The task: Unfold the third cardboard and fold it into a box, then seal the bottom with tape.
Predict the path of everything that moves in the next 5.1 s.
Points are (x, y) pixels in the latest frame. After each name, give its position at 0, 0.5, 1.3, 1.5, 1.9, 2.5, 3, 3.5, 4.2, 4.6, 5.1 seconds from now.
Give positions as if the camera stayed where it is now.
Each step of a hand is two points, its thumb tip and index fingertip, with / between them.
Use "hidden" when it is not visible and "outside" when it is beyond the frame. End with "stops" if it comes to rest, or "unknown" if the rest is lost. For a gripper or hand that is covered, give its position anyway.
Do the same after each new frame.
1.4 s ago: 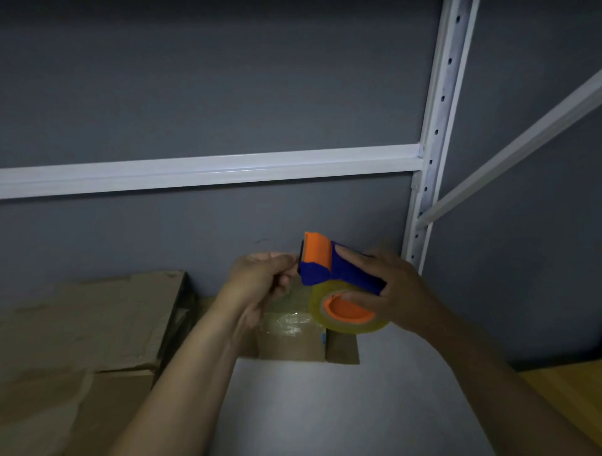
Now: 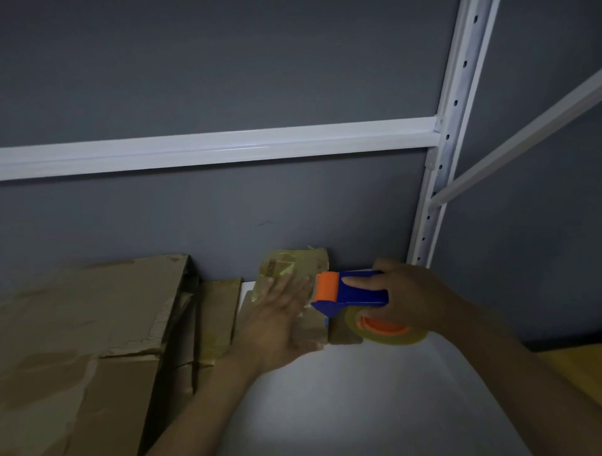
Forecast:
blue and orange tape dispenser with yellowish tape: (372, 306) (424, 323) (420, 346) (421, 353) stops
small cardboard box with hexagon logo: (293, 298) (304, 297) (312, 298) (309, 296) (317, 293) (314, 291) (311, 294) (303, 296) (302, 291) (302, 291) (312, 301)
left hand: (329, 341)/(311, 276) (332, 335)/(318, 280) (331, 301)/(318, 264) (314, 273)/(299, 257) (313, 281)/(308, 260) (311, 282)/(306, 263) (309, 280)/(302, 270) (280, 322)/(284, 288) (306, 308)/(283, 292) (294, 310)/(285, 285) (283, 330)/(284, 257)
right hand: (356, 307)/(340, 265) (409, 330)/(393, 283) (400, 322)/(397, 303) (402, 330)/(405, 330) (341, 288)/(337, 299) (338, 293)/(336, 311) (338, 299)/(329, 270) (332, 306)/(321, 271) (309, 305)/(315, 286) (310, 306)/(314, 287) (336, 292)/(324, 287)

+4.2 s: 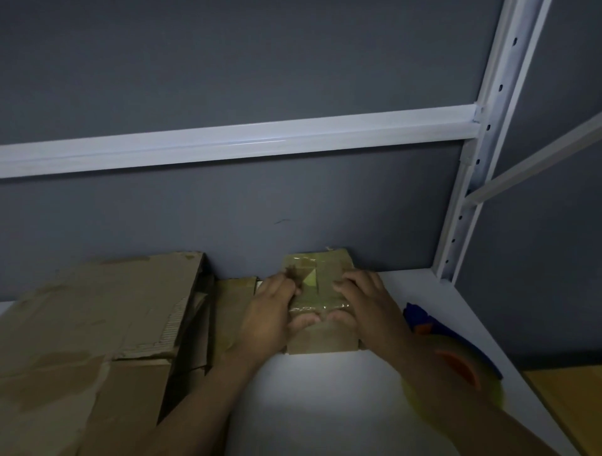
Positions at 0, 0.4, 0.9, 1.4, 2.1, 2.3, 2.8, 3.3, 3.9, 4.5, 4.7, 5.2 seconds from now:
blue and orange tape dispenser with yellowish tape: (453, 362) (453, 362) (453, 362) (453, 362) (445, 376) (443, 374) (419, 306) (415, 332) (404, 313) (386, 312) (380, 306) (433, 307)
small cardboard box with hexagon logo: (320, 302) (321, 301) (332, 314) (327, 346) (326, 318) (326, 315) (330, 343) (330, 343) (330, 343) (310, 318) (316, 310) (335, 301)
left hand: (324, 316)/(299, 297) (311, 318)/(302, 289) (298, 338)/(301, 258) (313, 321)/(306, 321) (322, 319)/(304, 292) (315, 315)/(302, 285) (378, 330)/(364, 280) (329, 264)/(337, 280) (268, 301)/(270, 312) (278, 295)/(268, 274) (322, 339)/(280, 273) (319, 334)/(309, 281)
right hand: (327, 313)/(334, 291) (328, 313)/(333, 292) (357, 301)/(343, 293) (338, 322)/(337, 290) (418, 329)/(424, 291) (454, 350)/(452, 348) (420, 305)/(432, 258) (401, 324)/(404, 253) (387, 306)/(369, 252) (367, 304)/(351, 250) (359, 299)/(344, 248) (409, 306)/(392, 255)

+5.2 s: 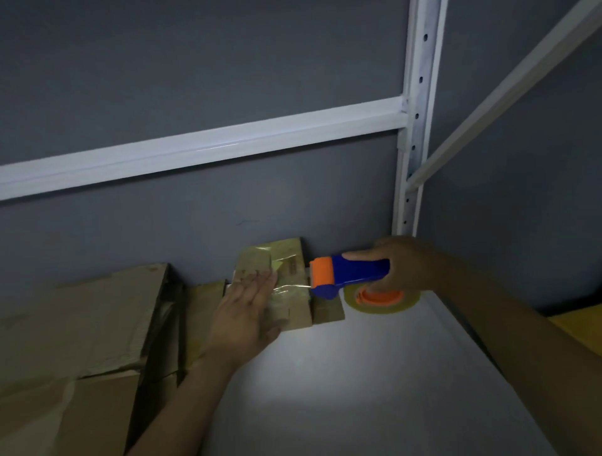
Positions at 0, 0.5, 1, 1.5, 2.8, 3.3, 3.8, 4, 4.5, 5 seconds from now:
blue and orange tape dispenser with yellowish tape: (369, 282) (380, 291) (369, 311) (385, 333) stops
small cardboard box with hexagon logo: (273, 287) (278, 286) (285, 288) (288, 271) (257, 275) (256, 274) (257, 286) (262, 288) (268, 301) (275, 307)
left hand: (283, 324)/(271, 276) (288, 321)/(281, 281) (289, 327)/(281, 283) (296, 318)/(284, 263) (264, 320)/(255, 286) (263, 292)/(254, 285) (259, 306)/(261, 279) (262, 294)/(259, 261) (278, 285)/(268, 261) (273, 285)/(272, 284)
right hand: (360, 286)/(342, 242) (378, 303)/(361, 257) (350, 296)/(348, 275) (367, 300)/(375, 310) (293, 305)/(286, 268) (287, 299)/(285, 278) (304, 294)/(293, 281) (315, 284)/(299, 277) (284, 283)/(283, 262) (306, 278)/(313, 271)

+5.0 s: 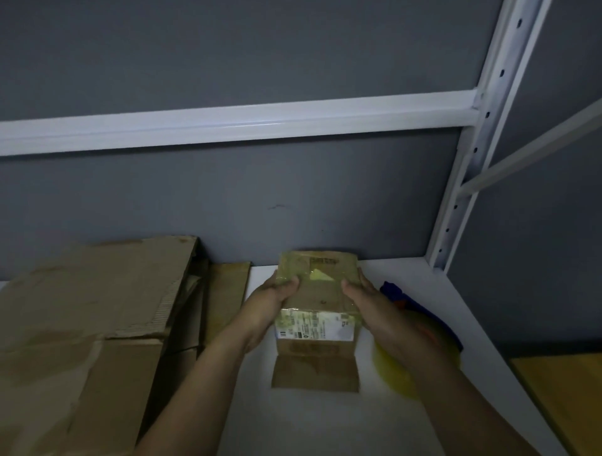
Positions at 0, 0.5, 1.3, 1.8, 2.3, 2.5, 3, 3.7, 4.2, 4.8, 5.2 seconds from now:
small cardboard box with hexagon logo: (317, 306) (315, 278) (310, 312) (311, 307) (311, 307) (311, 305) (300, 292) outside outside outside outside
left hand: (304, 277)/(300, 275) (291, 293)/(278, 256) (282, 278)/(271, 269) (278, 290)/(247, 238) (281, 348)/(262, 265) (284, 332)/(255, 262) (268, 319)/(263, 289) outside outside outside outside
right hand: (340, 276)/(345, 267) (358, 240)/(345, 264) (326, 292)/(335, 271) (318, 298)/(321, 245) (342, 331)/(348, 270) (346, 299)/(351, 251) (330, 305)/(329, 280) outside outside outside outside

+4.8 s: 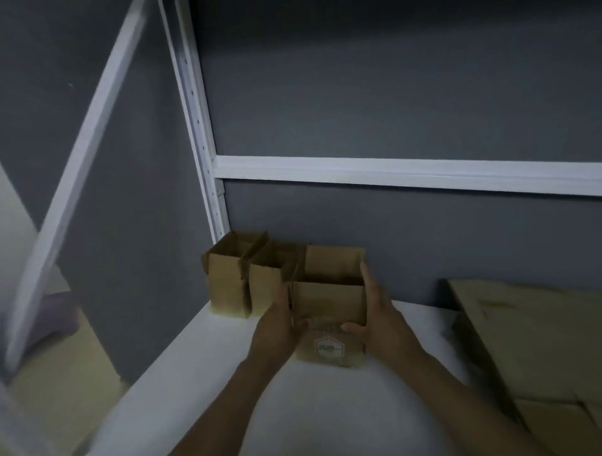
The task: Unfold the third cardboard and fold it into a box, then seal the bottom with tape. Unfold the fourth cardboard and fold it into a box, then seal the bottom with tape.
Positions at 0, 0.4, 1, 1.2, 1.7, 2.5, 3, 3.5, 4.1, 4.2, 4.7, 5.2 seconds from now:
small cardboard box with hexagon logo: (329, 308) (330, 289) (328, 279) (315, 272) stops
larger worn cardboard box with pale sticker: (541, 357) (541, 357) (541, 357) (541, 357) outside outside outside outside outside outside outside outside
left hand: (310, 307)/(301, 284) (269, 285)/(257, 247) (272, 273)/(259, 242) (302, 282)/(284, 256) (546, 400)/(496, 366) outside/(592, 371) outside outside outside outside outside outside
right hand: (338, 324)/(367, 261) (326, 294)/(323, 248) (333, 290)/(335, 247) (376, 292)/(384, 276) outside outside outside unknown

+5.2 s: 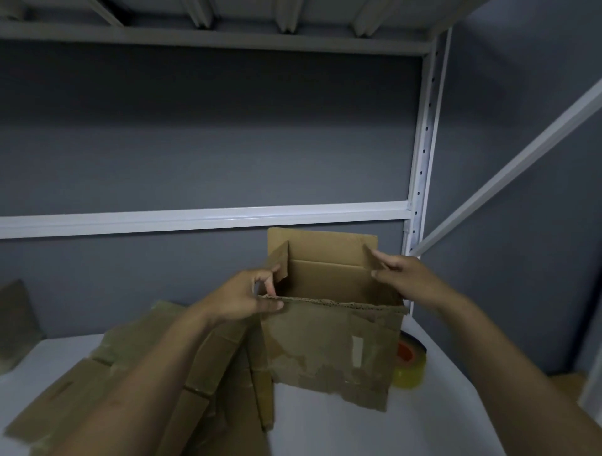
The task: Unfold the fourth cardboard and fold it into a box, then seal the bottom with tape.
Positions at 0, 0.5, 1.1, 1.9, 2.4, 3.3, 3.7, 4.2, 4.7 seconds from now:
blue and orange tape dispenser with yellowish tape: (407, 357) (407, 357) (407, 357) (407, 357) (407, 357) (407, 357) (397, 355) (410, 297) (372, 265)
larger worn cardboard box with pale sticker: (331, 318) (328, 319) (330, 318) (327, 328) (332, 331) (328, 328) (352, 324) (350, 327) (341, 330)
left hand: (282, 306)/(270, 303) (290, 290)/(283, 260) (280, 299)/(288, 257) (286, 278)/(273, 253) (301, 282)/(298, 270) (366, 323)/(353, 280) (379, 323)/(359, 283) (378, 320)/(345, 275) (348, 317)/(321, 272)
right hand: (370, 267)/(368, 244) (399, 290)/(366, 285) (372, 311)/(367, 291) (373, 284)/(386, 270) (376, 283)/(378, 264) (400, 283)/(390, 287) (404, 350)/(417, 351) (433, 303)/(439, 310) (396, 268)/(405, 281)

